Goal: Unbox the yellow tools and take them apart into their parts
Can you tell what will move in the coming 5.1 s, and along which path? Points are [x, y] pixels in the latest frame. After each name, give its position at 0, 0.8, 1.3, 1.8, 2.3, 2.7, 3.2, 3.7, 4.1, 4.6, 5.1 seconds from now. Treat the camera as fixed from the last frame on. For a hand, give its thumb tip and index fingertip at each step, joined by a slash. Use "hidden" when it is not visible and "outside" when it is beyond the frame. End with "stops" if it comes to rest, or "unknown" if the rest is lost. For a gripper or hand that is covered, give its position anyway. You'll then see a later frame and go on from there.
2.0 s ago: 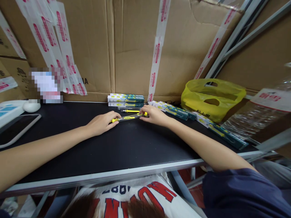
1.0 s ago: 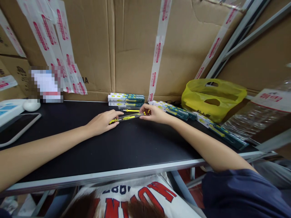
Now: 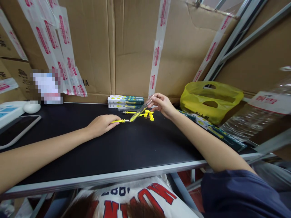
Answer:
clear plastic tube: [141, 109] [142, 111] [130, 111] [128, 106] stops
yellow tool rod with metal tip: [118, 122] [116, 123] [116, 124] [116, 123] [116, 123] [117, 124] [121, 122] [123, 122] [124, 124] stops
small yellow tool head: [134, 117] [134, 124] [134, 124] [134, 124] [134, 124] [131, 124] [129, 122] [129, 122] [128, 124] stops
left hand: [119, 123]/[121, 121] [119, 124]/[120, 124] [119, 124]/[119, 124] [119, 124]/[121, 124] [119, 124]/[120, 124] [119, 124]/[121, 123] [122, 124]/[124, 123] [123, 124]/[124, 124] [123, 125]/[123, 126] [123, 126]/[124, 128] [123, 126]/[122, 127]
right hand: [152, 97]/[153, 99] [139, 112]/[141, 108] [137, 116]/[137, 112] [134, 106]/[135, 104] [134, 106]/[133, 105] [132, 122]/[131, 120] [131, 121]/[129, 123] [129, 124]/[129, 123] [128, 125]/[129, 127] [127, 123]/[130, 129] [127, 128]/[130, 127]

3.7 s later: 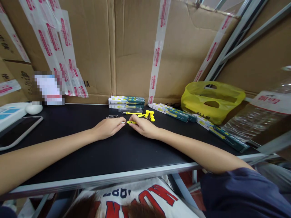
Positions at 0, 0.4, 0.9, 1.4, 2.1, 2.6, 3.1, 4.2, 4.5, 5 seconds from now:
yellow tool rod with metal tip: [124, 122] [125, 124] [125, 125] [124, 125] [125, 123] hidden hidden [120, 127] [125, 114] [122, 119]
yellow end cap: hidden hidden hidden hidden hidden hidden hidden [124, 127] [130, 115] [117, 107]
small yellow tool head: [130, 122] [128, 124] [129, 127] [130, 126] [129, 124] [133, 117] [139, 111] [141, 116] stops
left hand: [124, 124]/[125, 124] [124, 125]/[124, 127] [124, 127]/[125, 128] [124, 126]/[123, 128] [124, 127]/[123, 127] [123, 126]/[124, 126] [124, 127]/[125, 126] [123, 129]/[126, 125] [120, 120]/[122, 112] [121, 119]/[123, 114]
right hand: [130, 125]/[130, 124] [129, 126]/[130, 127] [128, 123]/[130, 130] [128, 129]/[131, 128] [128, 125]/[133, 131] [133, 117]/[137, 126] [139, 113]/[138, 110] [125, 128]/[128, 128] [131, 117]/[135, 117] [127, 133]/[128, 127]

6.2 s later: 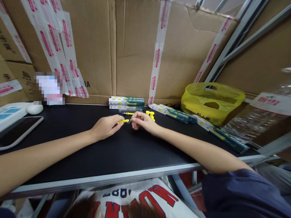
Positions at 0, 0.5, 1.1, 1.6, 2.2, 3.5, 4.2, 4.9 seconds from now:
yellow tool rod with metal tip: [122, 122] [125, 128] [122, 122] [122, 123] [127, 130] [123, 127] stops
metal wire clip: [130, 121] [130, 132] [127, 124] [127, 127] [131, 131] [128, 123] stops
left hand: [122, 124]/[124, 122] [124, 129]/[123, 130] [121, 124]/[123, 123] [124, 125]/[120, 126] [126, 131]/[122, 131] [123, 128]/[128, 118] [124, 127]/[128, 119] [124, 127]/[129, 116]
right hand: [131, 118]/[133, 121] [128, 125]/[130, 125] [126, 129]/[128, 130] [127, 129]/[130, 132] [128, 122]/[132, 126] [124, 130]/[128, 135] stops

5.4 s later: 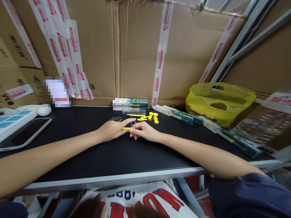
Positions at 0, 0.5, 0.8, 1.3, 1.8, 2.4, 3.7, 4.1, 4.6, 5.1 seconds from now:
left hand: [128, 130]/[133, 119] [127, 129]/[132, 120] [127, 129]/[126, 127] [127, 127]/[122, 130] [128, 128]/[125, 129] [127, 129]/[132, 118] [127, 127]/[122, 129] stops

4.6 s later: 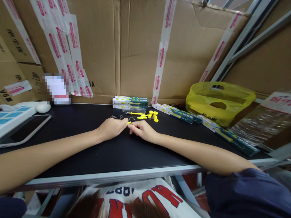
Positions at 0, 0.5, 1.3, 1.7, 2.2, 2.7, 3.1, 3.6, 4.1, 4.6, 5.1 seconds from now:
yellow tool rod with metal tip: [129, 123] [129, 123] [118, 110] [121, 111] [123, 121] [126, 124] [125, 123] [124, 116] [121, 114] [123, 118] [124, 117]
yellow end cap: hidden hidden hidden hidden [117, 124] [121, 125] [127, 123] [131, 120] [145, 108] [146, 109] [159, 114]
metal wire clip: [132, 121] [132, 120] [130, 120] hidden hidden hidden hidden hidden [118, 117] hidden hidden
left hand: [126, 124]/[123, 126] [126, 124]/[123, 126] [119, 111]/[117, 117] [120, 112]/[120, 112] [122, 112]/[124, 112] [122, 113]/[124, 109] [122, 111]/[125, 110] [125, 115]/[122, 114] [118, 107]/[115, 110] [122, 111]/[118, 113] [122, 112]/[118, 113]
right hand: [126, 127]/[131, 135] [127, 127]/[131, 136] [126, 124]/[133, 132] [116, 114]/[121, 118] [131, 122]/[131, 116] [130, 125]/[130, 124] [127, 126]/[127, 123] [129, 122]/[131, 120] [143, 110]/[146, 108] [144, 111]/[145, 109] [162, 118]/[161, 116]

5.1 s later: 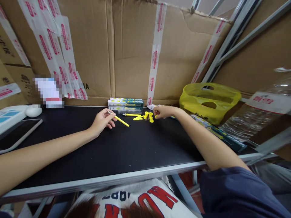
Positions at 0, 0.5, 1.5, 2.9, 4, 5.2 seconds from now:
yellow tool rod with metal tip: [120, 119] [123, 119] [128, 114] [131, 115] stops
white and green tool box: [126, 104] [126, 104] [126, 104] [126, 103] [127, 115] [133, 122]
left hand: [117, 114]/[114, 115] [119, 116]/[115, 116] [118, 118]/[118, 116] [120, 120]/[120, 122] [113, 110]/[116, 113] [118, 126]/[123, 120]
right hand: [157, 119]/[156, 116] [144, 111]/[146, 111] [134, 113]/[136, 114] [128, 107]/[129, 101] [140, 120]/[137, 113] [142, 125]/[140, 117]

